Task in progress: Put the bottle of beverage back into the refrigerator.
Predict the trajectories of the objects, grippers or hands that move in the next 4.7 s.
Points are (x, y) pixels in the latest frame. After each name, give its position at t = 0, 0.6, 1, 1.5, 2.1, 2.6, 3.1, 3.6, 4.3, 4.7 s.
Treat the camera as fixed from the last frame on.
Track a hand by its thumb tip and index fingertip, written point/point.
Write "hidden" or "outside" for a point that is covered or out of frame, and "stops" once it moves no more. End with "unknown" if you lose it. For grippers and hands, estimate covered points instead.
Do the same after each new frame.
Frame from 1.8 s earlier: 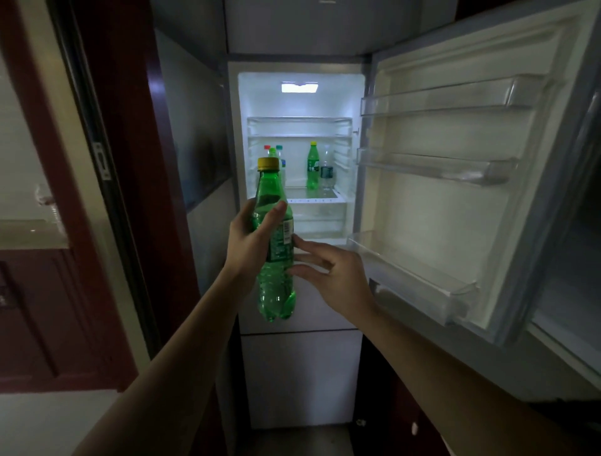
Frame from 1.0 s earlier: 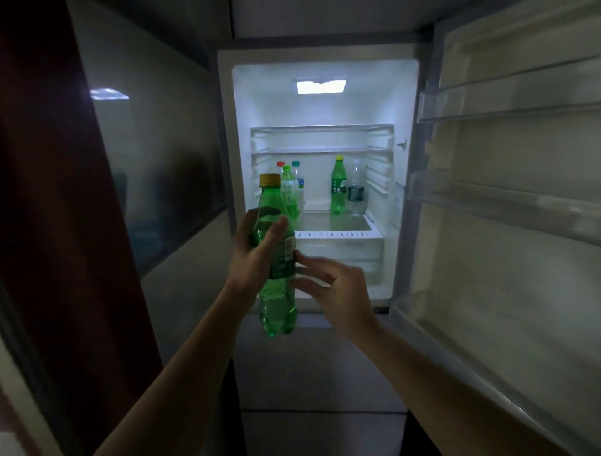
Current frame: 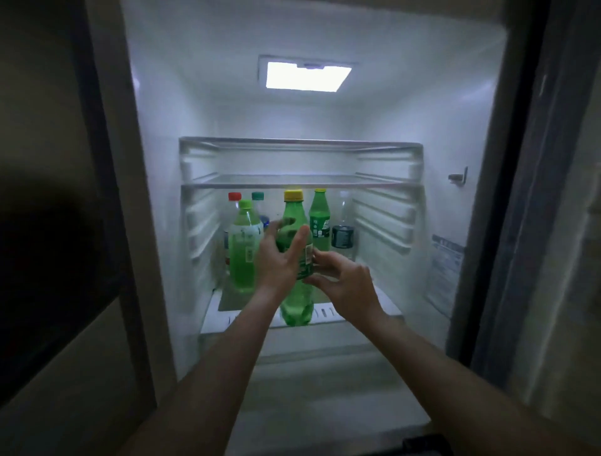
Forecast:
green soda bottle with yellow cap: (296, 259) (307, 242) (308, 237) (315, 233) stops
left hand: (308, 225)/(298, 226) (317, 218)/(310, 219) (316, 218)/(309, 218) (321, 213)/(312, 214) (322, 218)/(310, 217) (304, 260)/(303, 257) (296, 302)/(286, 305) (330, 413)/(311, 408) outside unknown
right hand: (305, 280)/(309, 250) (313, 258)/(318, 237) (314, 255)/(319, 235) (321, 253)/(325, 233) (329, 250)/(328, 237) (338, 272)/(336, 270) (350, 304)/(356, 303) (430, 440)/(435, 429) outside unknown

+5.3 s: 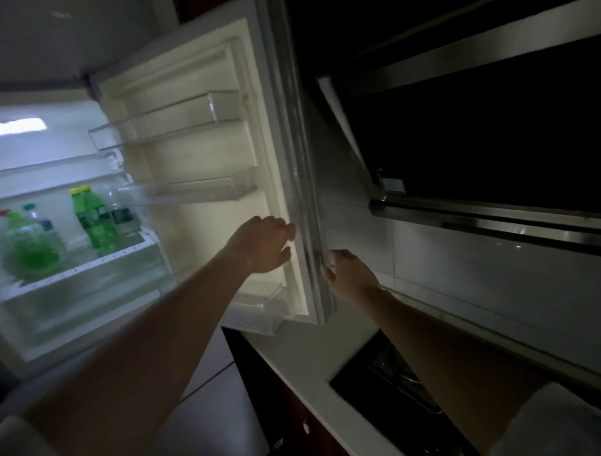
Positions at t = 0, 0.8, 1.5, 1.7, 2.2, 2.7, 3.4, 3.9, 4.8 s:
white refrigerator door: (216, 183) (218, 171) (192, 210) (153, 225) (57, 223) (54, 216) (42, 204) (51, 208) (53, 241)
left hand: (288, 247)/(289, 236) (327, 213)/(320, 173) (262, 265)/(255, 205) (192, 301)/(190, 234) (1, 358)/(18, 286) outside outside outside (30, 330)/(25, 335)
right hand: (323, 264)/(330, 251) (320, 238)/(324, 236) (259, 287)/(268, 286) (199, 324)/(214, 320) (17, 396)/(65, 305) outside outside (15, 311)/outside (89, 292)/(93, 293)

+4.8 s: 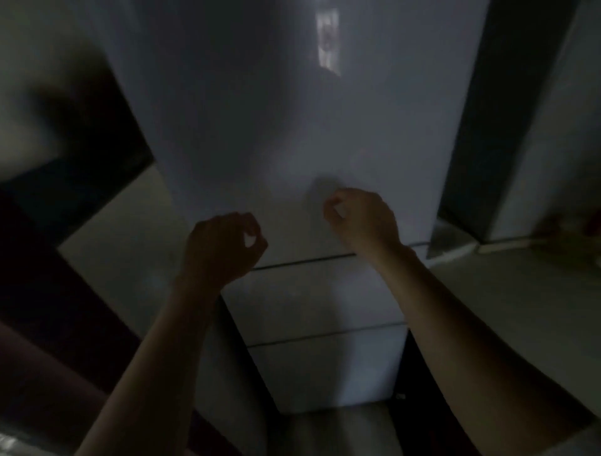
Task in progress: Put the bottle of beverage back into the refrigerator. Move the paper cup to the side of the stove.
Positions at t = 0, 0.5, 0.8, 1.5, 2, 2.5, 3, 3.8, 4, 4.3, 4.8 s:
left hand: (262, 235)/(256, 236) (443, 330)/(447, 330) outside unknown
right hand: (328, 206)/(329, 208) (535, 349)/(549, 336) outside unknown

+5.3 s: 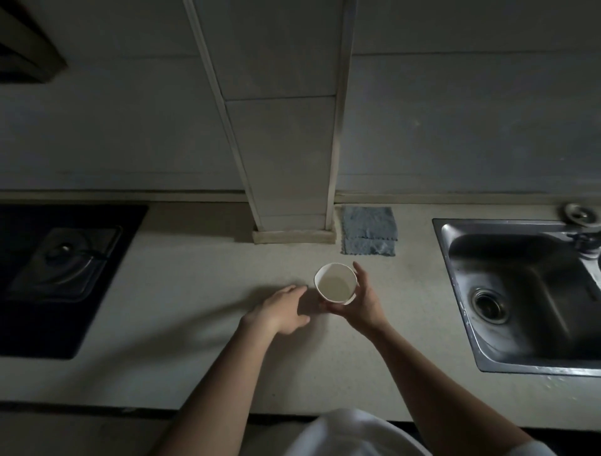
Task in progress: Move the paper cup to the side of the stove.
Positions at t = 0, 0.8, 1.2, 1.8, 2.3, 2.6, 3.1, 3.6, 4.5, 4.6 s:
red paper cup: (335, 287) (333, 286) (344, 264) (344, 256) (290, 274) (233, 275) (155, 254) (132, 244) (133, 254) (132, 255)
left hand: (309, 316)/(303, 281) (311, 312)/(307, 279) (316, 286)/(319, 256) (319, 290)/(326, 263) (245, 312)/(258, 277) (186, 317)/(194, 276) (111, 293)/(122, 261) (90, 270)/(98, 251) (91, 276)/(99, 254) (93, 278)/(101, 255)
right hand: (322, 309)/(354, 266) (317, 305)/(339, 272) (331, 279)/(349, 248) (329, 277)/(351, 233) (252, 301)/(293, 250) (187, 306)/(233, 251) (109, 280)/(152, 230) (93, 264)/(126, 225) (98, 274)/(130, 242) (97, 275)/(127, 242)

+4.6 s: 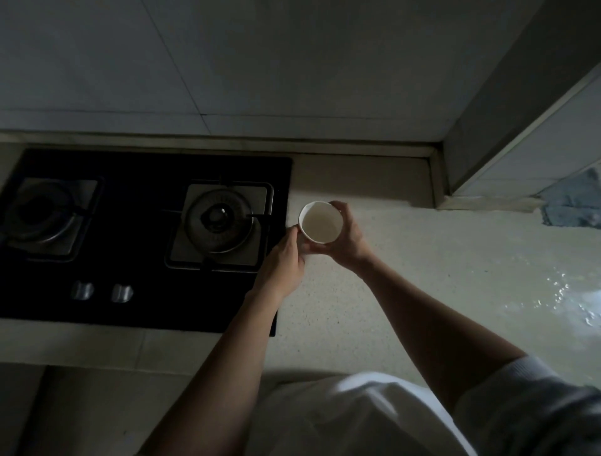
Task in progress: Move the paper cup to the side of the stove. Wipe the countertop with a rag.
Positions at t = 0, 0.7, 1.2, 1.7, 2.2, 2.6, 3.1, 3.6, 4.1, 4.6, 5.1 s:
gray-blue rag: (573, 201) (573, 201) (573, 201) (573, 201) (573, 201) (573, 201) (573, 201) (573, 201) (577, 197) outside outside
left hand: (299, 253)/(298, 226) (302, 254)/(297, 228) (331, 276)/(329, 262) (471, 312)/(466, 300) outside/(600, 279) outside outside/(598, 218) (564, 185)/(557, 167) (574, 179)/(563, 172) outside/(594, 172) outside
right hand: (306, 250)/(330, 210) (306, 252)/(331, 211) (374, 262)/(382, 252) (541, 323)/(542, 315) outside outside outside outside outside/(595, 170) outside outside

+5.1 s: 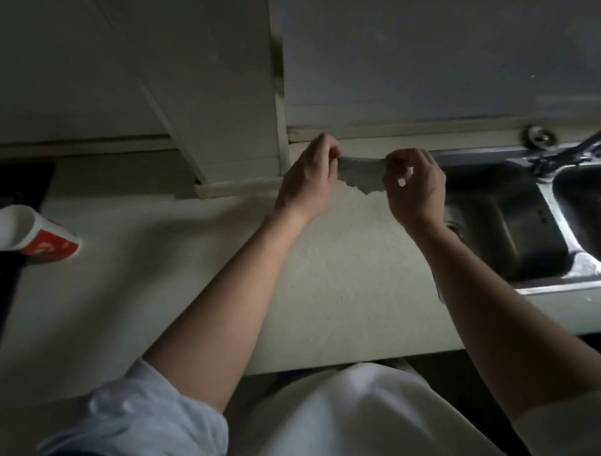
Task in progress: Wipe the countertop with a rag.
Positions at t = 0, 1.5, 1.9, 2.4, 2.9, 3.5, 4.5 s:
gray-blue rag: (362, 173) (113, 336) (127, 299) (126, 296) (162, 300) (228, 277) (393, 256)
left hand: (334, 159)/(334, 154) (62, 307)/(69, 300) (116, 333)/(116, 303) (118, 313)/(126, 291) (163, 320)/(162, 296) (229, 295)/(223, 270) (402, 271)/(392, 251)
right hand: (393, 166)/(391, 157) (132, 304)/(128, 299) (109, 336)/(113, 307) (119, 338)/(119, 299) (166, 341)/(159, 303) (236, 310)/(230, 278) (414, 287)/(402, 257)

